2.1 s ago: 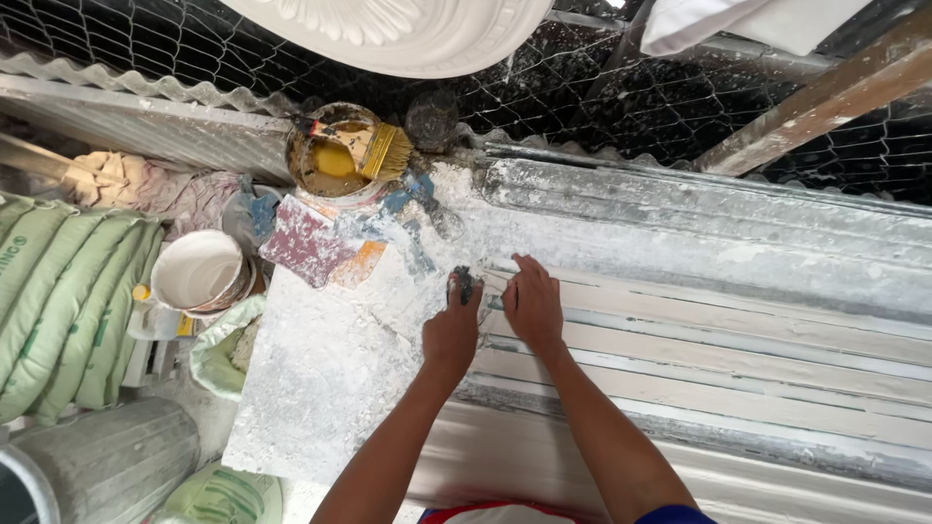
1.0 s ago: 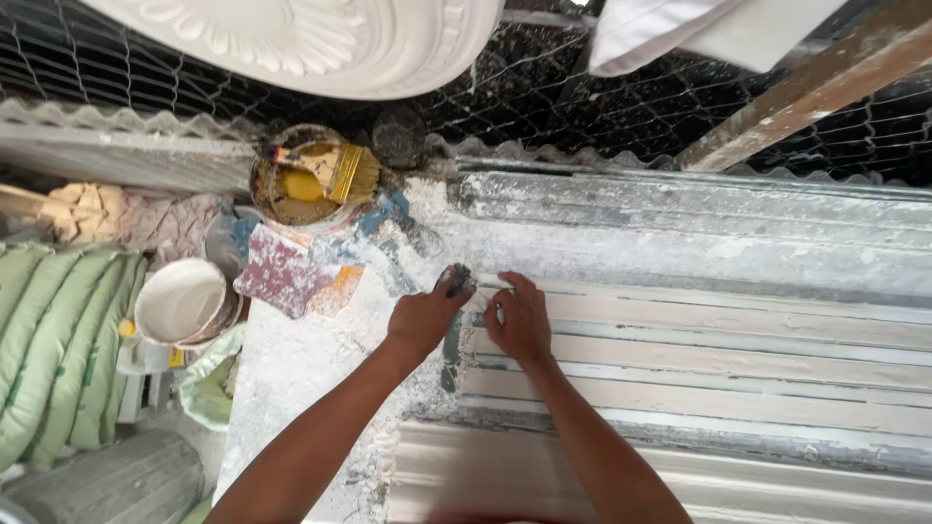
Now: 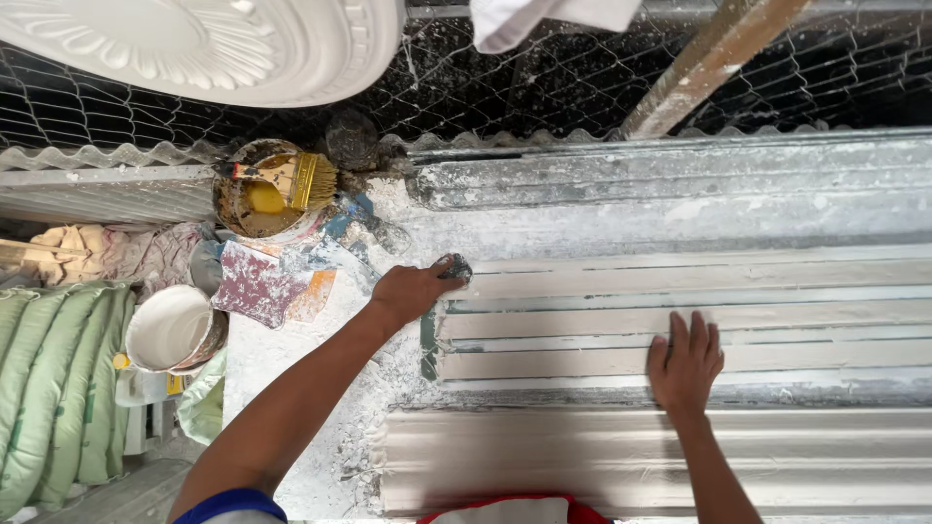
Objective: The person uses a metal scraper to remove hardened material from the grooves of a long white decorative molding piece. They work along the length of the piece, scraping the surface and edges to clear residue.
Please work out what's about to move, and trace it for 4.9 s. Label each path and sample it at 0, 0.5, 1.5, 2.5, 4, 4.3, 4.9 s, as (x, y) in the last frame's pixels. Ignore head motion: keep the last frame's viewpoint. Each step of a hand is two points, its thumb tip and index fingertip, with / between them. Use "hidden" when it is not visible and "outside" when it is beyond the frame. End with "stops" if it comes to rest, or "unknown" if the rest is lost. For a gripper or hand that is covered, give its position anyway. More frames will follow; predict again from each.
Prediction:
metal scraper: (450, 271) (532, 301) (423, 403) (447, 309) (472, 279) (537, 275) (549, 265)
left hand: (411, 291)/(454, 285) (495, 332)/(543, 312) (395, 433)/(434, 406) (433, 350)/(463, 313) (452, 295)/(488, 296) (517, 288)/(547, 289) (529, 274)/(556, 280)
right hand: (659, 343)/(675, 318) (670, 333)/(685, 310) (648, 394)/(665, 367) (657, 362)/(671, 340) (660, 330)/(675, 303) (659, 332)/(674, 306) (643, 314)/(653, 287)

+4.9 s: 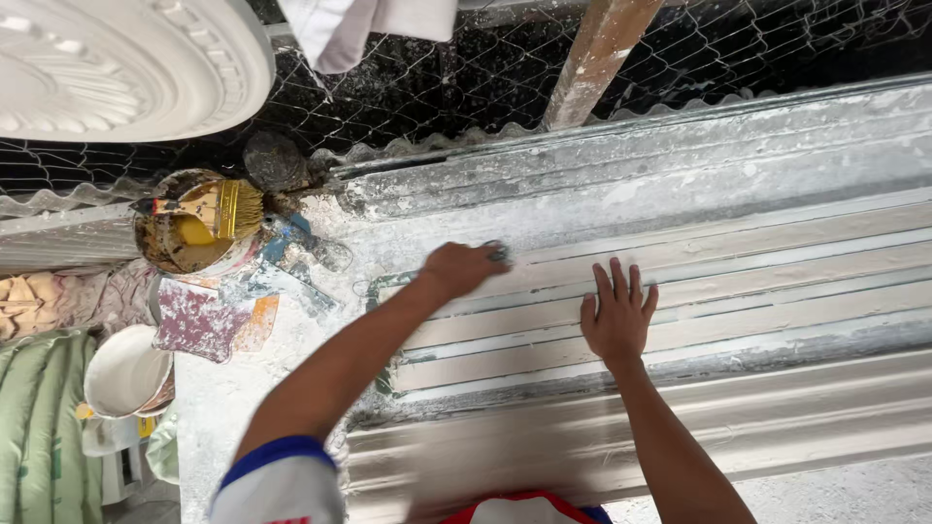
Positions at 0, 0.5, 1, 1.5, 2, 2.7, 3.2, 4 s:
metal scraper: (491, 256) (354, 264) (385, 255) (486, 237) (479, 263) (502, 256) (475, 268) (570, 250)
left hand: (471, 267)/(501, 270) (347, 273)/(370, 269) (394, 270)/(397, 267) (499, 248)/(501, 250) (451, 281)/(491, 265) (487, 268)/(514, 266) (462, 281)/(492, 275) (565, 263)/(574, 262)
right hand: (590, 294)/(597, 265) (589, 294)/(596, 265) (594, 292)/(601, 263) (595, 293)/(604, 263) (590, 292)/(598, 263) (585, 296)/(596, 267) (589, 297)/(601, 269) (583, 307)/(595, 291)

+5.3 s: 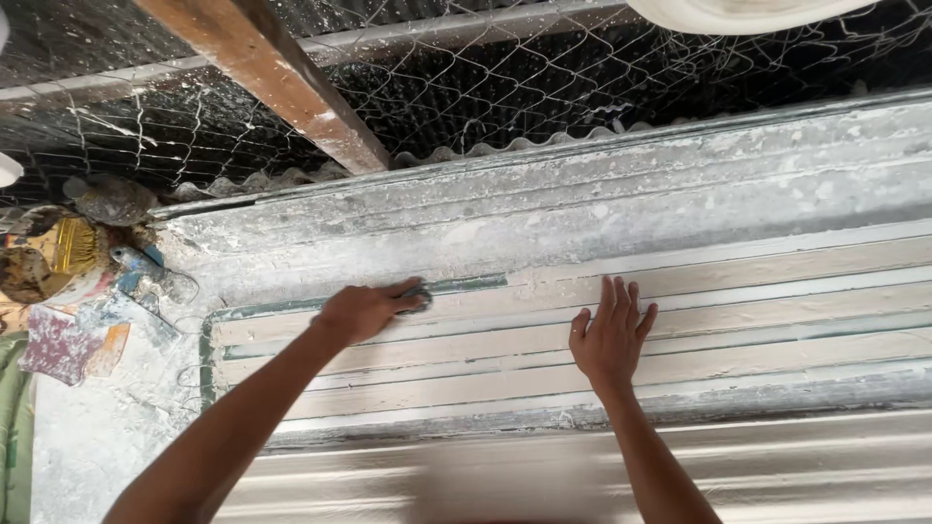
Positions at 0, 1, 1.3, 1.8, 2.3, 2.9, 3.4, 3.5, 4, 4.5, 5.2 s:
metal scraper: (411, 300) (521, 282) (550, 274) (493, 280) (536, 283) (566, 270) (556, 281) (602, 271) (613, 267) (599, 279) (762, 265)
left hand: (400, 318)/(428, 300) (515, 292)/(534, 295) (556, 293)/(564, 294) (492, 293)/(510, 278) (531, 289)/(556, 289) (552, 281)/(578, 280) (549, 292)/(571, 285) (593, 288)/(609, 284) (603, 284)/(630, 274) (581, 292)/(611, 282) (742, 277)/(755, 275)
right hand: (587, 308)/(613, 279) (668, 317)/(684, 289) (676, 315)/(695, 290) (676, 313)/(694, 287) (672, 316)/(690, 290) (669, 315)/(686, 288) (677, 312)/(707, 280) (677, 312)/(710, 280) (843, 297)/(862, 266) (834, 300)/(852, 269) (840, 302)/(857, 272)

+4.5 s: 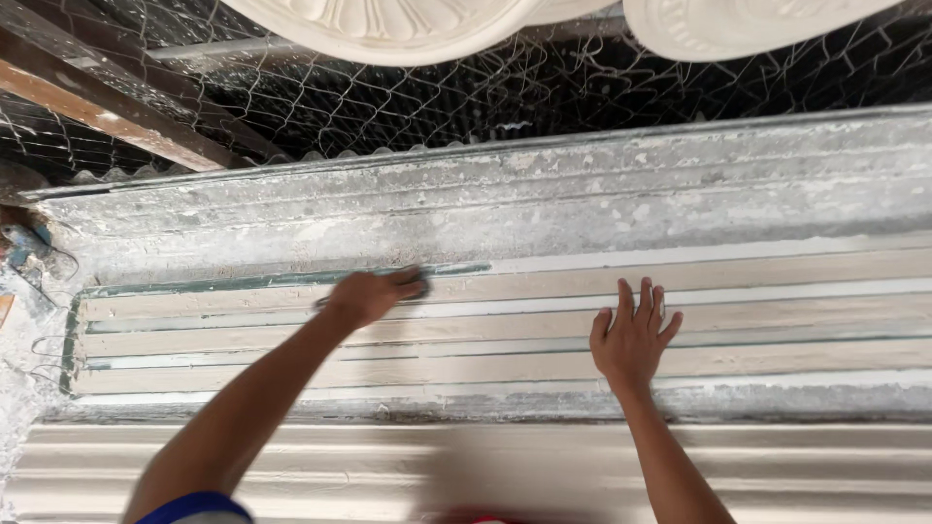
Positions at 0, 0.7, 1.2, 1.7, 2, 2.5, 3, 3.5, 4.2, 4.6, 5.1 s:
metal scraper: (408, 284) (550, 278) (505, 267) (541, 266) (490, 278) (543, 267) (594, 258) (605, 259) (553, 272) (656, 265) (642, 276)
left hand: (386, 294)/(423, 287) (530, 287)/(547, 286) (492, 275)/(514, 270) (529, 274)/(544, 274) (481, 284)/(504, 281) (534, 282)/(547, 279) (583, 268)/(601, 264) (587, 268)/(610, 267) (538, 287)/(556, 280) (646, 278)/(665, 273) (622, 284)/(656, 277)
right hand: (607, 313)/(623, 285) (610, 315)/(626, 288) (619, 317)/(636, 289) (620, 316)/(636, 289) (619, 317)/(636, 289) (622, 316)/(638, 288) (629, 316)/(647, 291) (625, 318)/(644, 295) (631, 318)/(658, 299) (645, 329)/(675, 310) (831, 297)/(851, 268)

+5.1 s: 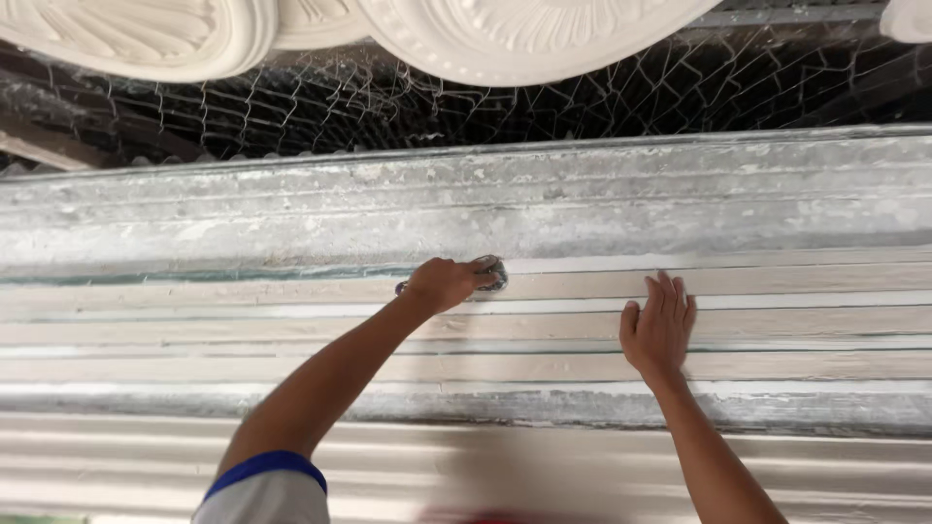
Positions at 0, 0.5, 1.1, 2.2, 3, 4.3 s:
metal scraper: (485, 274) (510, 281) (506, 265) (555, 277) (494, 289) (600, 286)
left hand: (465, 280)/(498, 275) (495, 283)/(522, 282) (494, 276)/(518, 270) (535, 285)/(552, 284) (478, 297)/(508, 294) (588, 297)/(602, 294)
right hand: (637, 300)/(653, 275) (638, 306)/(650, 284) (656, 311)/(664, 289) (646, 319)/(654, 295) (645, 324)/(653, 301) (654, 334)/(680, 309)

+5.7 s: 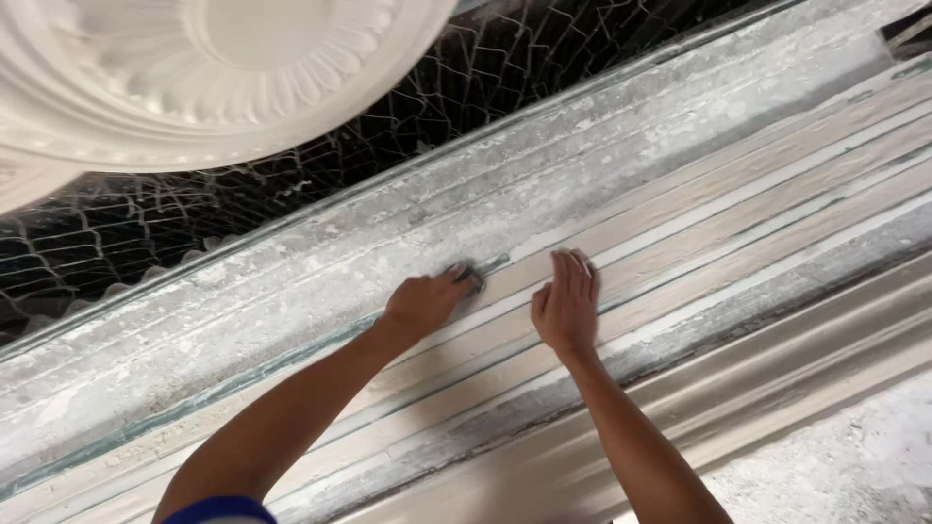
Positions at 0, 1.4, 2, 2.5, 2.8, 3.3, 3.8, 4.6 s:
metal scraper: (462, 281) (603, 219) (608, 218) (653, 198) (540, 263) (599, 237) (613, 229) (633, 226)
left hand: (452, 291)/(473, 276) (585, 232)/(605, 220) (594, 232)/(611, 223) (635, 217)/(644, 211) (528, 281)/(547, 265) (591, 256)/(605, 244) (599, 248)/(610, 239) (623, 247)/(640, 229)
right hand: (550, 282)/(560, 252) (712, 197)/(712, 174) (720, 201)/(721, 178) (728, 222)/(729, 199) (726, 223)/(726, 198) (728, 229)/(728, 204) (727, 230)/(729, 205) (836, 178)/(838, 151)

